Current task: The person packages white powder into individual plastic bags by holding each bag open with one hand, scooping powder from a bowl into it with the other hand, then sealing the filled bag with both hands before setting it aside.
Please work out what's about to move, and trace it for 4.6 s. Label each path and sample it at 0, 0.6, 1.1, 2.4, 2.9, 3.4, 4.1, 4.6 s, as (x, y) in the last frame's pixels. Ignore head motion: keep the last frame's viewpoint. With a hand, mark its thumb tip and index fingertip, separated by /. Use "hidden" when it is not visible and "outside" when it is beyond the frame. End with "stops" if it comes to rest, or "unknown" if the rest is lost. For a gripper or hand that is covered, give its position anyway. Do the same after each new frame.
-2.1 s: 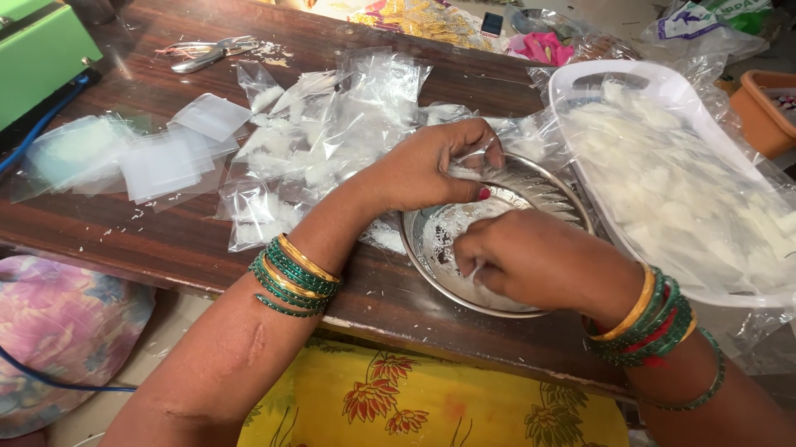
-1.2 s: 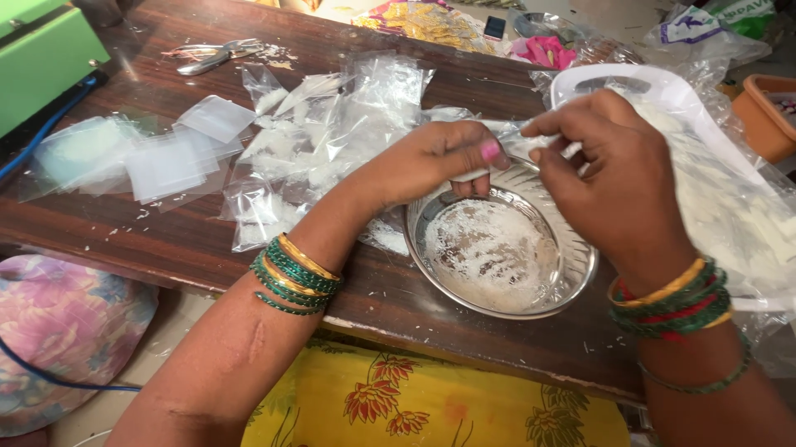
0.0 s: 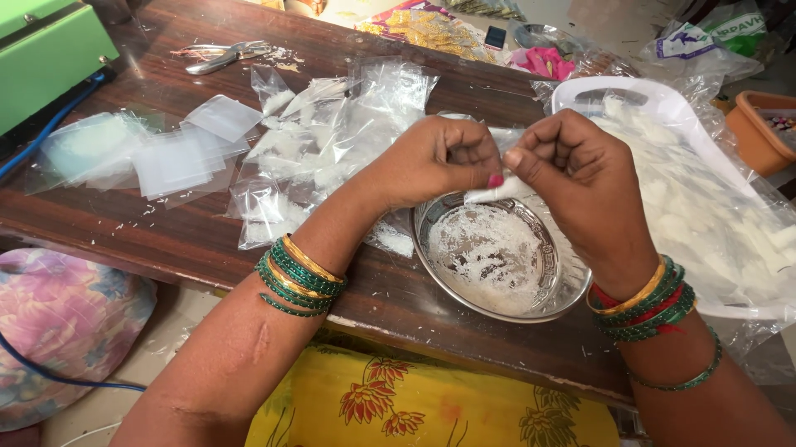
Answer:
small clear plastic bag of white powder: (499, 178) (431, 70) hidden hidden hidden hidden hidden hidden
small clear plastic bag: hidden hidden hidden (262, 73) (495, 128) (490, 131) (481, 157) (484, 158)
left hand: (494, 186)/(492, 178) (421, 57)/(418, 52) (431, 92)/(436, 79) (248, 44)/(245, 45) (494, 126)/(484, 135) (481, 151)/(451, 160) (486, 145)/(461, 154) (488, 139)/(472, 141)
right hand: (510, 158)/(519, 154) (565, 132)/(568, 128) (566, 130)/(566, 124) (539, 142)/(535, 132) (509, 156)/(517, 150) (506, 159)/(500, 144) (502, 182)/(502, 172) (483, 196)/(493, 171)

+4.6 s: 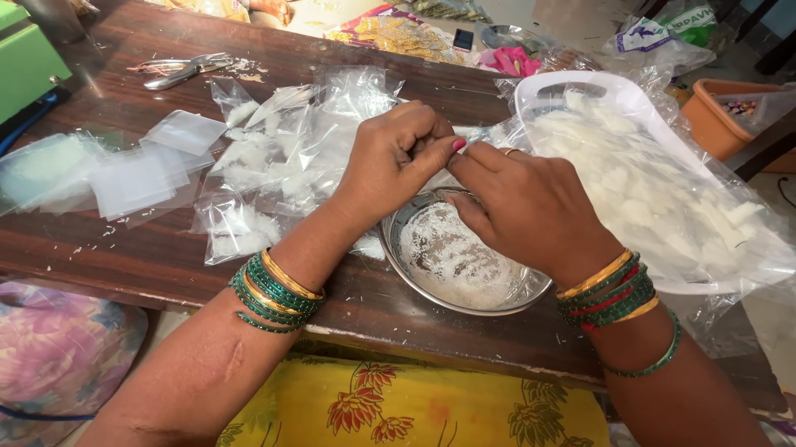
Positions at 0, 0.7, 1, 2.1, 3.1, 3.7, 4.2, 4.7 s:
small clear plastic bag: (453, 161) (440, 164) (436, 170) (433, 162) (434, 163) (444, 174) stops
left hand: (455, 142)/(440, 145) (461, 206)/(492, 99) (451, 199)/(493, 118) (430, 172)/(467, 129) (431, 178)/(470, 133) (448, 207)/(478, 140) (452, 220)/(476, 133) (452, 214)/(480, 130)
right hand: (454, 198)/(462, 173) (466, 189)/(431, 148) (468, 201)/(427, 172) (466, 258)/(412, 253) (468, 292)/(452, 281) (486, 178)/(482, 166) (473, 181)/(468, 169) (475, 178)/(461, 165)

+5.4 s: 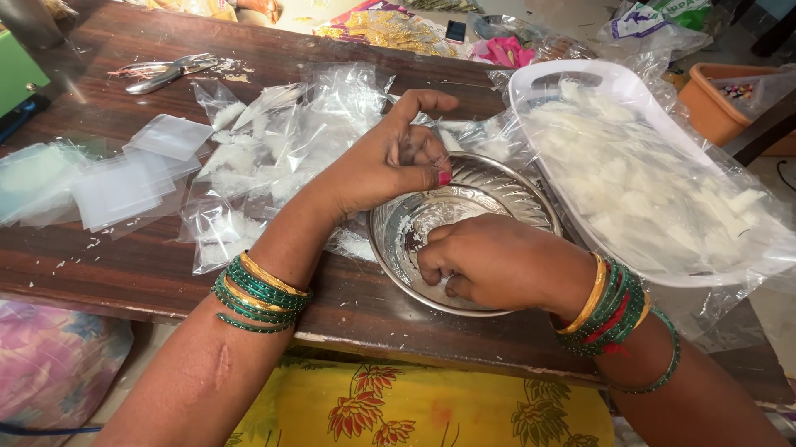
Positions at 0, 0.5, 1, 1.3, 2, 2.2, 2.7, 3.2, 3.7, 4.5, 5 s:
small clear plastic bag: (418, 154) (421, 162) (428, 169) (431, 170) (451, 166) (461, 163) (453, 129) (401, 117) (455, 107) hidden hidden
left hand: (443, 181)/(453, 105) (428, 191)/(459, 111) (437, 203)/(460, 123) (441, 204)/(467, 133) (444, 145)/(452, 141) (448, 161)/(455, 137) (438, 131)/(430, 128) (405, 114)/(402, 105) (456, 91)/(438, 92) (177, 118)/(181, 102) (180, 159)/(171, 143)
right hand: (454, 292)/(436, 279) (462, 217)/(457, 213) (476, 161)/(452, 147) (462, 187)/(441, 168) (466, 164)/(480, 156) (479, 147)/(498, 120) (467, 162)/(472, 171) (506, 143)/(506, 107) (539, 118)/(545, 122) (502, 138)/(507, 141) (498, 145)/(503, 142)

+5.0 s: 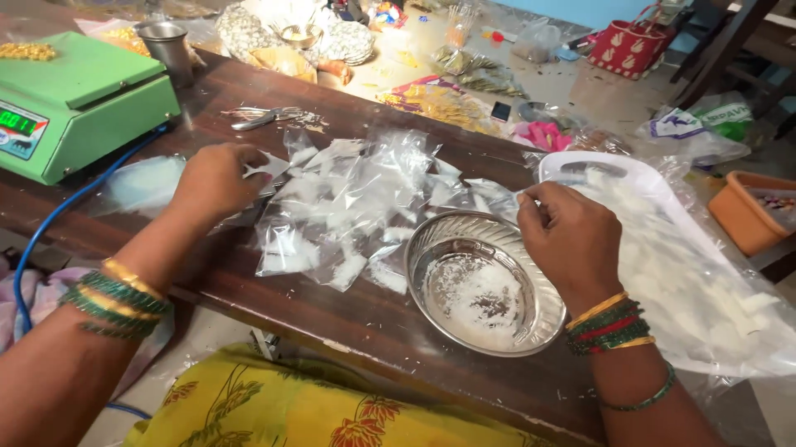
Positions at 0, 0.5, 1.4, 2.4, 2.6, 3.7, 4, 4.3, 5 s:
small clear plastic bag: hidden hidden hidden (274, 154) (279, 154) (471, 187) (484, 198) (488, 199) (497, 184)
left hand: (266, 175)/(262, 161) (261, 168)/(260, 164) (274, 190)/(275, 171) (274, 155)/(270, 147) (277, 147)/(268, 140) (463, 177)/(463, 182) (488, 191)/(485, 198) (487, 187)/(486, 200) (484, 180)/(488, 186)
right hand: (524, 198)/(529, 196) (521, 203)/(526, 203) (513, 205)/(520, 209) (507, 208)/(514, 213) (506, 208)/(512, 212) (610, 188)/(610, 172) (574, 198)/(591, 173) (508, 197)/(510, 190) (511, 195)/(514, 165)

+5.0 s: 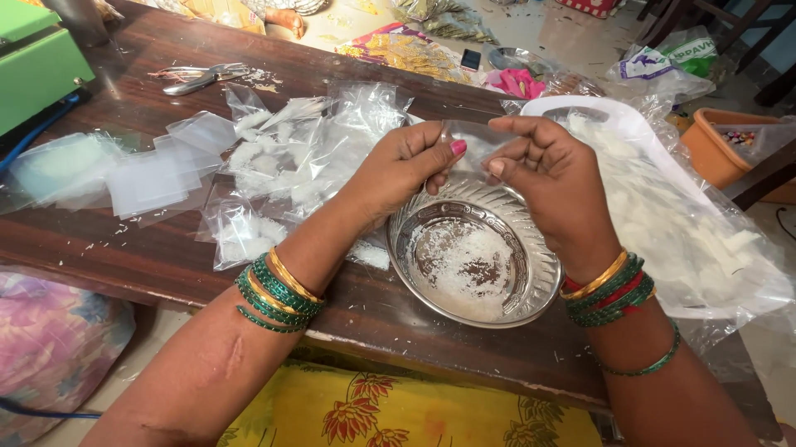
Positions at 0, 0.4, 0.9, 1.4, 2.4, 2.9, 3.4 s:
small clear plastic bag: (475, 151) (476, 148) (477, 133) (475, 157) (457, 189) (455, 184) (450, 189)
left hand: (460, 148)/(465, 155) (464, 162)/(448, 159) (490, 202)/(465, 171) (474, 182)/(453, 177) (449, 192)/(449, 185) (465, 186)/(461, 174) (461, 220)/(483, 171)
right hand: (492, 164)/(493, 128) (490, 168)/(497, 164) (484, 163)/(495, 169) (491, 181)/(460, 140) (472, 239)/(472, 226) (473, 235)/(457, 207) (493, 222)/(453, 195)

